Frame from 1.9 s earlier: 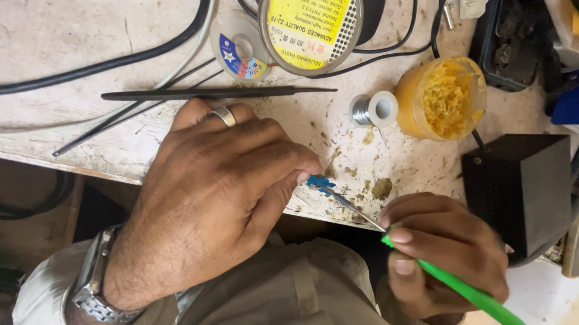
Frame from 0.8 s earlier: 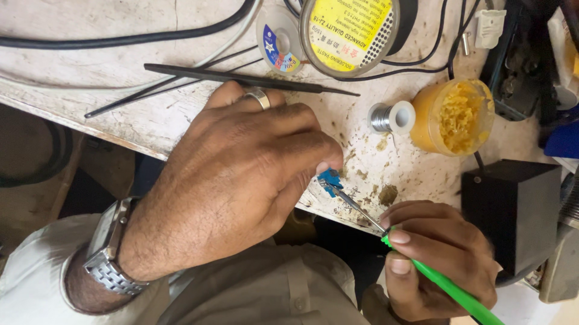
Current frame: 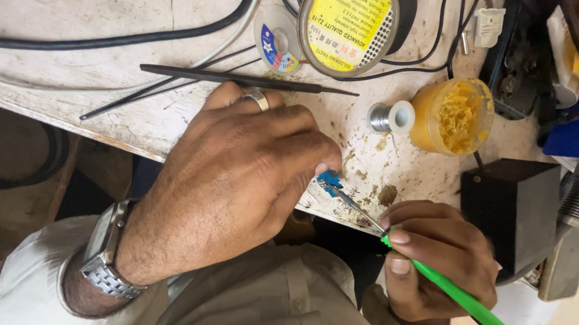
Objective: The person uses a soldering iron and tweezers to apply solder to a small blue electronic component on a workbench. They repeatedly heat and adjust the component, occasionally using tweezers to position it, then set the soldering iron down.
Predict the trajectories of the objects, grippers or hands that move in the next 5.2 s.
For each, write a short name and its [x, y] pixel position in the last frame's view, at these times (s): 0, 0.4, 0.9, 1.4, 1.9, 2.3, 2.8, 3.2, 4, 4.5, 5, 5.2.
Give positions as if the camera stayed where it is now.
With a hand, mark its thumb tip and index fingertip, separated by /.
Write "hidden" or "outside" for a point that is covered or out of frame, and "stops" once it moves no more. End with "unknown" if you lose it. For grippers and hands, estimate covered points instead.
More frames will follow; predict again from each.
green soldering iron: [416, 264] [414, 262] [413, 264] [415, 263] [413, 265] [411, 265] [411, 266] [410, 265] [433, 271] [453, 206] [495, 214] [496, 222]
small blue circuit board: [329, 181] [328, 181] [328, 181] [327, 181] [328, 182] [327, 182] [327, 182] [327, 181] [329, 180] [371, 165] [399, 210] [397, 218]
left hand: [313, 169]/[327, 169] [311, 170]/[327, 168] [310, 169]/[326, 169] [309, 171]/[327, 167] [310, 171]/[327, 169] [309, 172]/[327, 169] [308, 173]/[326, 169] [307, 174]/[326, 169] [308, 169]/[327, 166] [341, 155]/[347, 142] [374, 226]/[388, 203] [377, 237]/[388, 218]
right hand: [390, 249]/[406, 232] [388, 248]/[402, 232] [387, 248]/[400, 232] [388, 248]/[402, 232] [388, 252]/[403, 234] [386, 253]/[400, 235] [384, 253]/[397, 236] [381, 253]/[398, 236] [417, 264]/[430, 246] [379, 203]/[437, 205] [399, 209]/[488, 222] [397, 215]/[492, 231]

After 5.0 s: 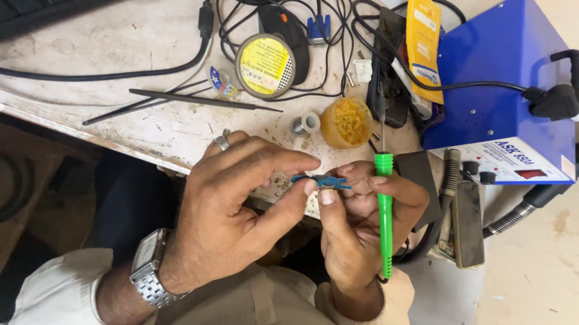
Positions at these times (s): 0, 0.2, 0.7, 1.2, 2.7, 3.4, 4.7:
green soldering iron: [385, 181] [384, 183] [383, 184] [374, 178] [342, 191] [335, 192] [294, 194]
small blue circuit board: [322, 181] [320, 187] [317, 189] [309, 187] [275, 184] [271, 182] [223, 151]
left hand: [303, 187]/[307, 166] [306, 194]/[308, 175] [303, 192]/[302, 178] [296, 195]/[295, 178] [277, 199]/[283, 178] [269, 196]/[273, 174] [214, 141]/[215, 131]
right hand: [329, 192]/[380, 185] [328, 195]/[382, 189] [322, 195]/[378, 190] [316, 194]/[370, 181] [294, 199]/[332, 194] [288, 199]/[320, 197] [282, 193]/[284, 194]

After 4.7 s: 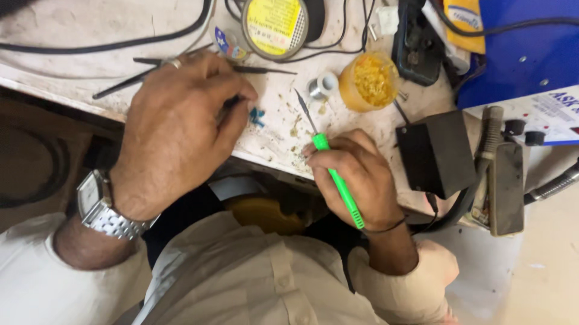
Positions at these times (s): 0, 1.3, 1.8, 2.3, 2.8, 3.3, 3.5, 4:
green soldering iron: [327, 159] [426, 140] [443, 138] [384, 196] [377, 203] [373, 205] stops
small blue circuit board: [255, 116] hidden hidden [243, 114] stops
left hand: [245, 107]/[246, 97] [293, 158]/[300, 143] [291, 156]/[299, 140] [291, 172]/[293, 157] [284, 176]/[295, 159] [283, 184]/[294, 162] stops
right hand: [314, 158]/[318, 158] [404, 122]/[415, 117] [418, 122]/[421, 121] [371, 193]/[374, 184] [362, 196]/[370, 185] [358, 198]/[366, 184] stops

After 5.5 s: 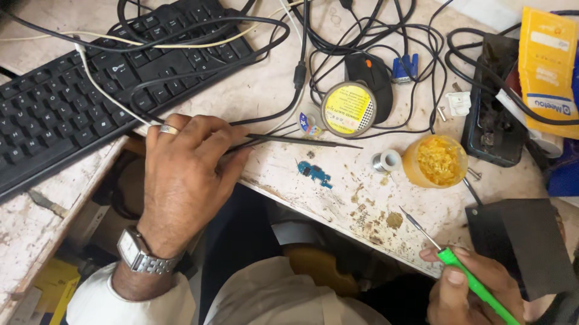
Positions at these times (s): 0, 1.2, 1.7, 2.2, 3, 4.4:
green soldering iron: [460, 267] [477, 273] [474, 278] [487, 289] [481, 298] [479, 296]
black tweezers: [231, 147] [205, 148] [248, 147] [336, 196] [329, 197] [309, 193]
left hand: [244, 152]/[241, 138] [219, 158]/[210, 139] [256, 165]/[255, 150] [344, 217]/[342, 198] [343, 221]/[341, 200] [320, 202]/[323, 188]
right hand: [453, 267]/[459, 249] [464, 260]/[466, 255] [462, 268]/[466, 259] [478, 285]/[485, 267] [475, 299]/[479, 276] [473, 297]/[484, 278]

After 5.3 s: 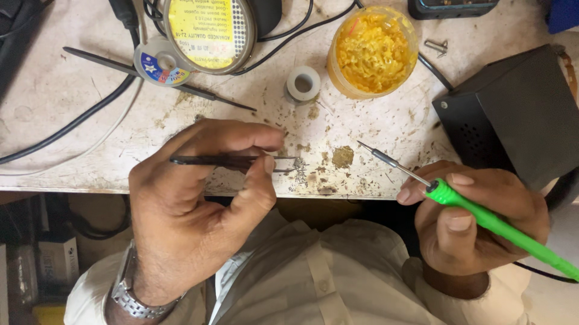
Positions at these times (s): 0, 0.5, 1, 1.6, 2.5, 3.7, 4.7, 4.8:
green soldering iron: [468, 207] [466, 206] [460, 185] [455, 187] [447, 185] [450, 188] [434, 175] [437, 180]
black tweezers: [233, 162] [240, 176] [230, 200] [225, 201] [221, 200] [246, 213] [234, 194] [236, 198]
left hand: [266, 163]/[267, 136] [267, 186]/[257, 163] [266, 198]/[246, 175] [253, 189]/[247, 174] [247, 197]/[234, 180] [280, 188]/[263, 182] [266, 183]/[247, 170] [269, 186]/[248, 174]
right hand: [458, 212]/[470, 183] [456, 207]/[468, 183] [449, 182]/[448, 168] [443, 187]/[446, 171] [432, 181]/[438, 160] [437, 187]/[438, 167] [419, 172]/[428, 156] [417, 169]/[427, 157]

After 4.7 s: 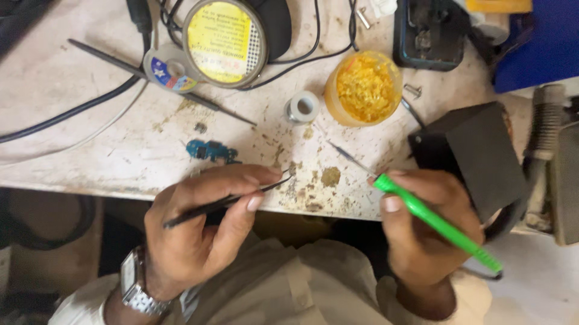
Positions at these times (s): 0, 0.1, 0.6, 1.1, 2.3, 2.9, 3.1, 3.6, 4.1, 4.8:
green soldering iron: [407, 199] [410, 204] [409, 201] [409, 201] [407, 206] [412, 209] [413, 209] [416, 208] [408, 200] [409, 195]
black tweezers: [226, 202] [228, 207] [226, 209] [223, 207] [204, 175] [226, 153] [231, 152] [237, 161] [233, 171] [236, 169]
left hand: [258, 194]/[242, 180] [261, 198]/[243, 184] [261, 202]/[244, 187] [258, 201]/[242, 185] [235, 174]/[220, 151] [252, 153]/[238, 131] [257, 151]/[242, 127] [261, 165]/[250, 147] [260, 173]/[247, 153] [266, 172]/[251, 150]
right hand: [395, 195]/[402, 182] [393, 193]/[402, 183] [393, 189]/[399, 182] [393, 188]/[399, 181] [393, 196]/[397, 187] [398, 199]/[406, 186] [399, 199]/[406, 186] [401, 197]/[407, 184] [389, 190]/[397, 181] [389, 185]/[396, 176]

